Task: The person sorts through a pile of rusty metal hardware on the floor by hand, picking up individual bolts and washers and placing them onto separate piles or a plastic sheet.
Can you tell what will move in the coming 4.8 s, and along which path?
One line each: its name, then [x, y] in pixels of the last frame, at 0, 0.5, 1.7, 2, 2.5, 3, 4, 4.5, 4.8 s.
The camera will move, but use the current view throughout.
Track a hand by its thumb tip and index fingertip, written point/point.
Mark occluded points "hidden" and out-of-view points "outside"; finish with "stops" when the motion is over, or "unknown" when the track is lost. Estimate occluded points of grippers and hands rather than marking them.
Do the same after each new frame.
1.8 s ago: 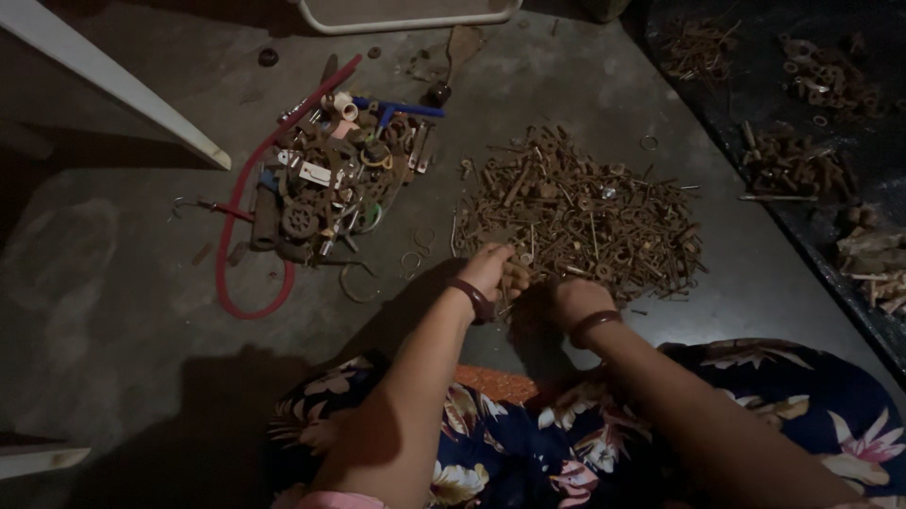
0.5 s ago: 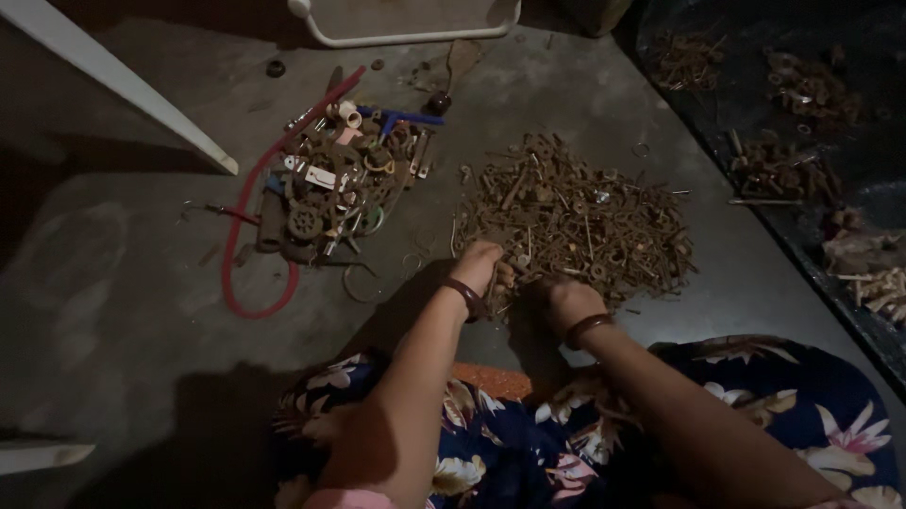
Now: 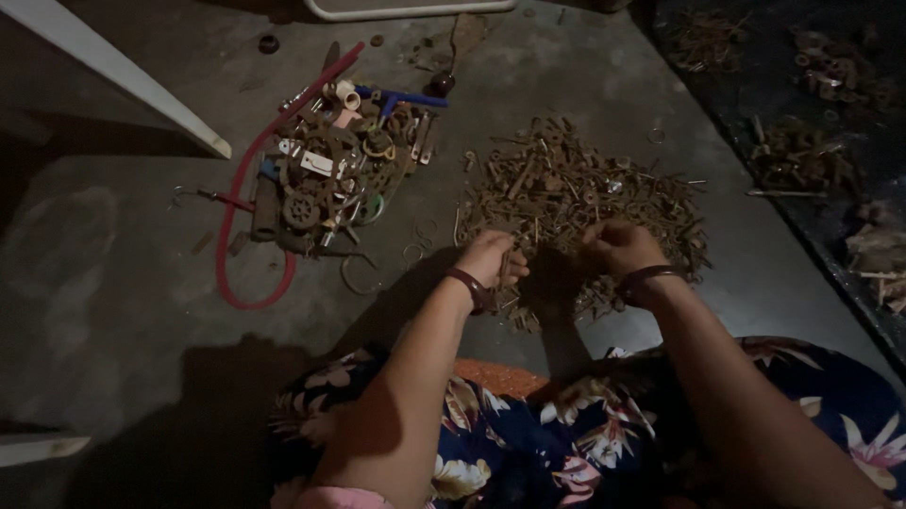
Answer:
left hand: [506, 238]/[511, 237] [518, 241]/[525, 248] [495, 236]/[501, 236] [499, 226]/[516, 237] [501, 232]/[511, 236] [500, 233]/[508, 232] stops
right hand: [585, 242]/[583, 247] [577, 262]/[575, 243] [588, 262]/[596, 250] [589, 238]/[606, 229] [600, 241]/[599, 233] [575, 267]/[583, 257] [626, 233]/[630, 222] [583, 257]/[573, 237] [586, 243]/[592, 216]

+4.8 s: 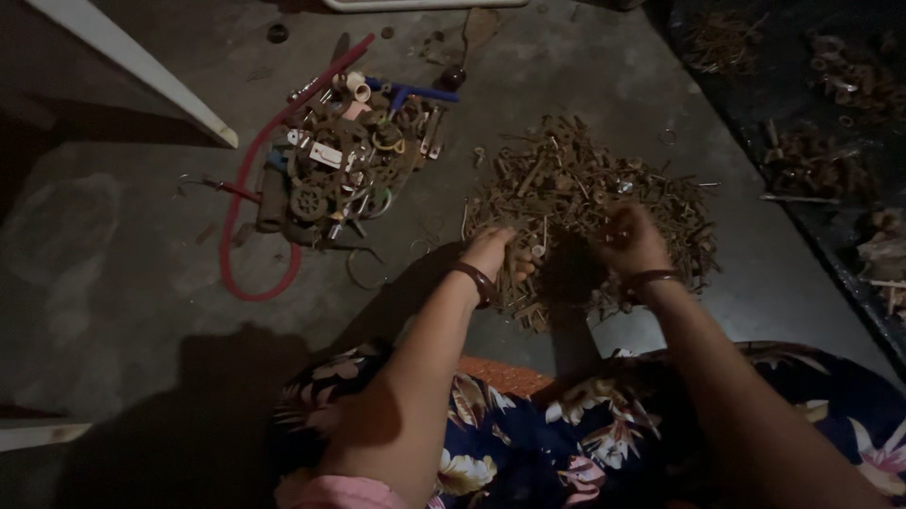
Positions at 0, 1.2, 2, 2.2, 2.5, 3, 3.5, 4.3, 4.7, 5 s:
bunch of rusty nails: [512, 262] [525, 265] [512, 266] [516, 259] [520, 259] [539, 254] [562, 256] [660, 199] [709, 188] [797, 19]
left hand: [508, 229]/[512, 229] [521, 223]/[528, 223] [508, 228]/[515, 232] [510, 227]/[516, 226] [513, 220]/[527, 230] [526, 211]/[547, 226] [571, 221]/[567, 214] [613, 179]/[619, 178] [687, 160]/[688, 164] [721, 65]/[727, 68]
right hand: [598, 242]/[605, 215] [576, 263]/[585, 245] [569, 266]/[557, 247] [576, 262]/[572, 245] [589, 242]/[595, 233] [585, 231]/[568, 244] [576, 227]/[543, 232] [673, 174]/[662, 185] [719, 169]/[713, 172] [842, 7]/[810, 20]

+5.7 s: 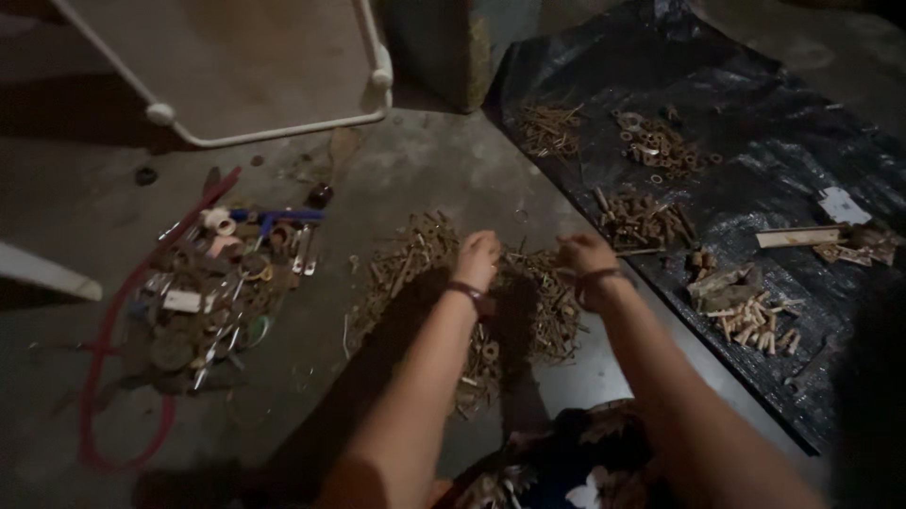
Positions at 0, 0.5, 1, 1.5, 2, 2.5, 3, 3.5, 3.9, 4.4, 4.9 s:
bunch of long thin nails: hidden hidden hidden hidden hidden hidden hidden [379, 365] [380, 363] [390, 361] [397, 358]
left hand: [491, 234]/[495, 231] [357, 312]/[370, 303] [357, 328]/[364, 318] [383, 326]/[383, 317] [376, 338]/[381, 331] [389, 337]/[394, 332] [403, 340]/[419, 341] [368, 337]/[382, 338] [368, 335]/[381, 335] [379, 338]/[389, 335] [387, 336]/[400, 336]
right hand: [562, 244]/[557, 239] [515, 330]/[513, 306] [491, 359]/[471, 336] [476, 332]/[462, 320] [455, 322]/[448, 308] [457, 311]/[458, 302] [455, 347]/[446, 334] [517, 307]/[516, 296] [470, 330]/[484, 320] [467, 331]/[474, 320] [456, 329]/[459, 318]

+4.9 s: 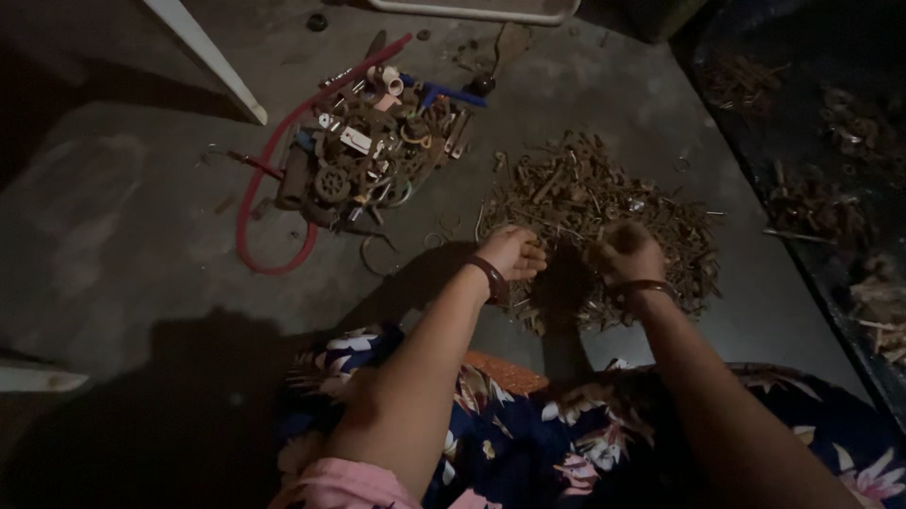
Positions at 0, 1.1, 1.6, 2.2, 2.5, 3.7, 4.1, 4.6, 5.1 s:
right hand: [601, 244]/[606, 235] [686, 222]/[697, 206] [566, 274]/[582, 231] [662, 205]/[660, 198] [599, 237]/[597, 217] [687, 228]/[694, 226] [599, 248]/[594, 236] [595, 264]/[617, 219] [720, 215]/[720, 206]

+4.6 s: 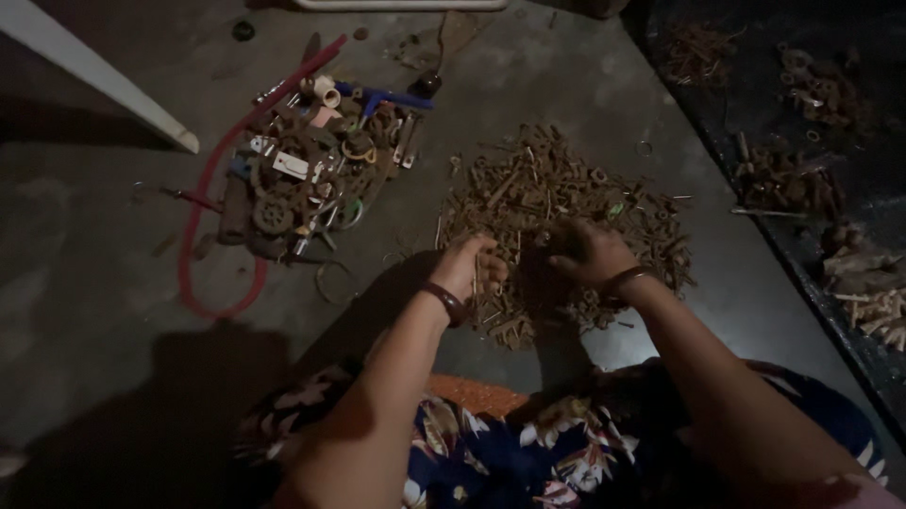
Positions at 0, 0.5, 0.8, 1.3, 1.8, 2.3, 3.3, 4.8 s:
right hand: [558, 262]/[576, 213] [684, 193]/[684, 184] [607, 223]/[612, 211] [525, 262]/[524, 246] [642, 236]/[658, 235] [555, 312]/[534, 279] [606, 253]/[599, 235] [557, 263]/[539, 241]

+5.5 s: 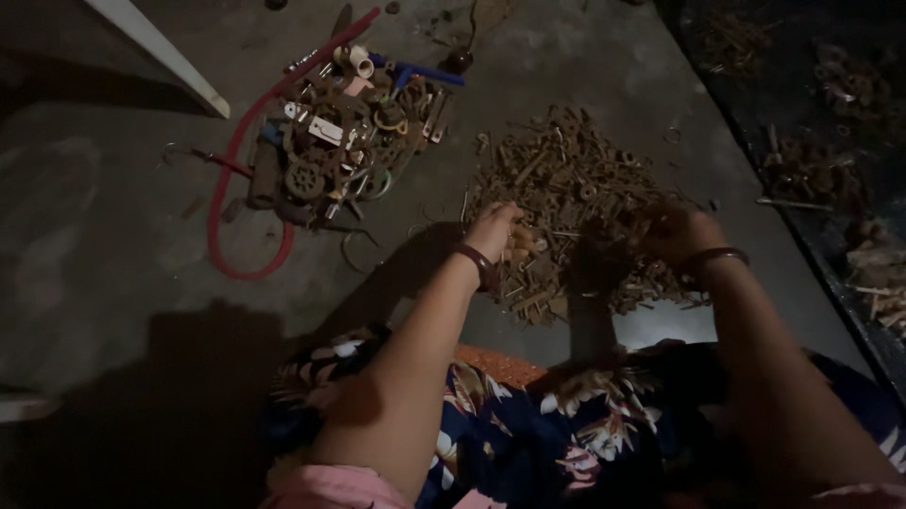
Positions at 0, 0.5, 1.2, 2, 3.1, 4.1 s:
left hand: [512, 205]/[521, 212] [518, 208]/[530, 218] [527, 228]/[538, 223] [525, 218]/[534, 221] [512, 209]/[524, 217] [515, 213]/[527, 219]
right hand: [639, 244]/[644, 217] [650, 234]/[653, 221] [678, 209]/[688, 195] [621, 247]/[620, 238] [580, 250]/[571, 233] [661, 217]/[669, 219]

